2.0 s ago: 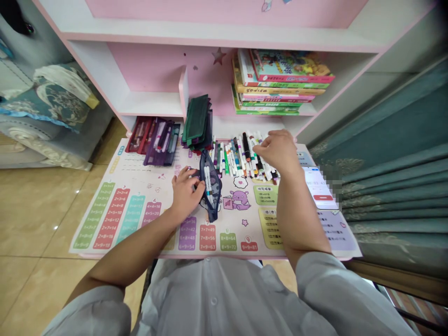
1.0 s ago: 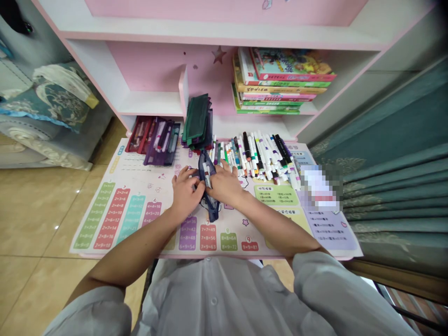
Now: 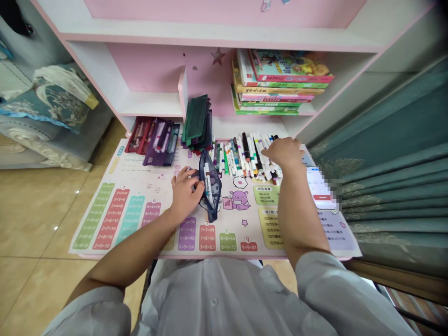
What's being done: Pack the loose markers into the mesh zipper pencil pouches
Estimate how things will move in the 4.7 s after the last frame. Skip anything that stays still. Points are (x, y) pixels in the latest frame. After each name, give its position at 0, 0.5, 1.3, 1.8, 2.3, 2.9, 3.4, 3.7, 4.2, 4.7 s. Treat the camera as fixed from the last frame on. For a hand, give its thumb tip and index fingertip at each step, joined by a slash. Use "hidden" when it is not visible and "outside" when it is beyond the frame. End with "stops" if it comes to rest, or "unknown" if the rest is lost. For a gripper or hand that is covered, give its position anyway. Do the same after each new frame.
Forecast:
white marker with purple band: hidden hidden hidden (213, 169) (208, 175) (210, 183) (210, 183) (210, 183) (210, 183) hidden
white marker with orange band: hidden hidden hidden hidden hidden hidden hidden hidden (221, 158) (210, 178)
right hand: (264, 152)/(270, 151) (259, 153)/(271, 146) (257, 154)/(268, 150) (215, 183)/(219, 182) (207, 187)/(211, 181) (228, 162)/(229, 163) (233, 165)/(237, 162) (232, 166)/(236, 161) (223, 171)/(227, 172) (210, 188)/(212, 182)

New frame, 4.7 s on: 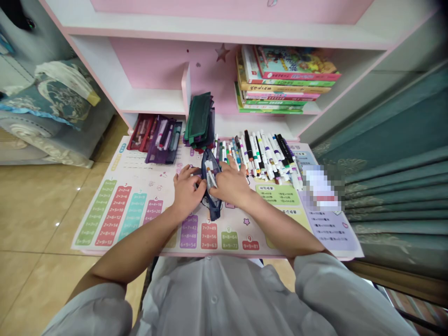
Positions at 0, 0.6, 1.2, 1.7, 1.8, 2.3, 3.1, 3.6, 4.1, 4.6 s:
bright green marker: (228, 159) (228, 159) (228, 159) (228, 157) (228, 156) (217, 166) (211, 174) stops
right hand: (213, 186)/(215, 181) (219, 173)/(220, 176) (227, 168)/(232, 164) (225, 168)/(230, 164) (227, 166)/(232, 163) (221, 180)/(225, 184) (211, 185)/(215, 185) (229, 167)/(232, 165) (225, 170)/(228, 166) (228, 169)/(232, 172)

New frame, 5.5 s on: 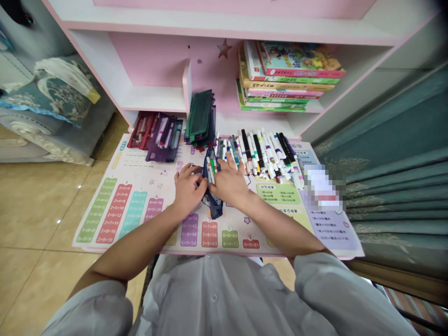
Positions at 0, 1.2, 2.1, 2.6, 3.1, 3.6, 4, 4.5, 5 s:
navy mesh zipper pouch: (211, 184) (214, 184) (212, 184) (212, 184) (212, 182) (199, 188) (207, 183) (211, 180) (209, 184)
slim white marker: hidden (225, 153) (217, 171) (216, 172) (214, 174) hidden hidden hidden hidden
left hand: (203, 179)/(204, 187) (204, 179)/(203, 188) (204, 179)/(203, 188) (204, 179)/(204, 188) (202, 179)/(205, 181) (195, 180)/(201, 183) (203, 196)/(199, 181) (195, 182)/(188, 178) (195, 184)/(188, 185)
right hand: (211, 182)/(214, 182) (225, 163)/(227, 163) (217, 183)/(220, 181) (216, 181)/(217, 179) (225, 172)/(217, 175) (209, 183)/(209, 187) (219, 186)/(220, 190) (226, 183)/(227, 185) (222, 188)/(225, 185)

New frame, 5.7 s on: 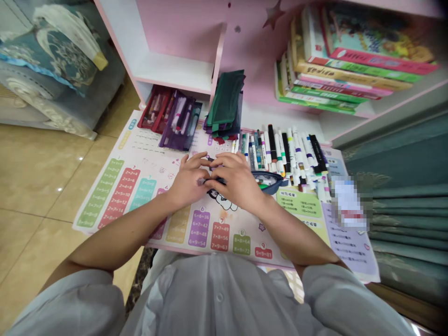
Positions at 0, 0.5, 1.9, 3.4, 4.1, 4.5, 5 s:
navy mesh zipper pouch: (246, 181) (241, 181) (243, 185) (241, 187) stops
left hand: (211, 183)/(212, 184) (218, 186)/(209, 188) (221, 190)/(214, 192) (219, 188)/(213, 191) (218, 188)/(212, 190) stops
right hand: (206, 179)/(211, 183) (221, 179)/(224, 185) (227, 182)/(230, 191) (234, 182)/(236, 190) (237, 181)/(239, 189) (239, 181)/(241, 189) (241, 181)/(243, 189)

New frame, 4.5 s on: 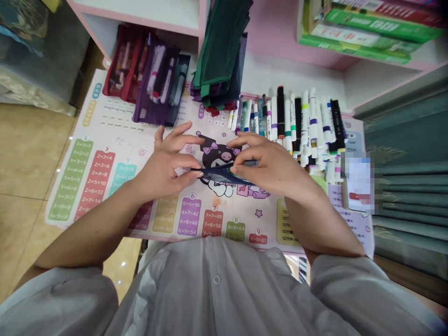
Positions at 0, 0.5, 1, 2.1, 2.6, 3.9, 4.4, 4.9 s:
navy mesh zipper pouch: (231, 175) (231, 174) (231, 174) (230, 173) (229, 172) (226, 170) stops
left hand: (205, 174)/(198, 176) (204, 173)/(196, 175) (201, 170)/(195, 173) (197, 168)/(189, 173) (196, 168)/(186, 173) (193, 167)/(182, 170) stops
right hand: (233, 166)/(235, 176) (235, 166)/(238, 175) (239, 165)/(240, 174) (245, 166)/(245, 175) (248, 165)/(252, 175) (256, 161)/(260, 172) (257, 162)/(263, 172) (263, 160)/(270, 170)

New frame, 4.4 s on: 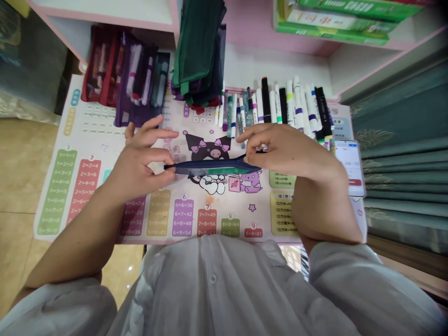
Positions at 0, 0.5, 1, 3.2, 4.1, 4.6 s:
navy mesh zipper pouch: (213, 167) (212, 165) (210, 164) (207, 162) (197, 139) (63, 74)
left hand: (178, 168)/(167, 171) (176, 168)/(167, 170) (172, 164)/(162, 171) (164, 167)/(153, 172) (156, 149)/(158, 157) (28, 97)/(53, 104)
right hand: (242, 157)/(249, 167) (248, 155)/(256, 164) (255, 155)/(265, 161) (256, 143)/(268, 150) (239, 140)/(232, 136) (201, 178)/(193, 181)

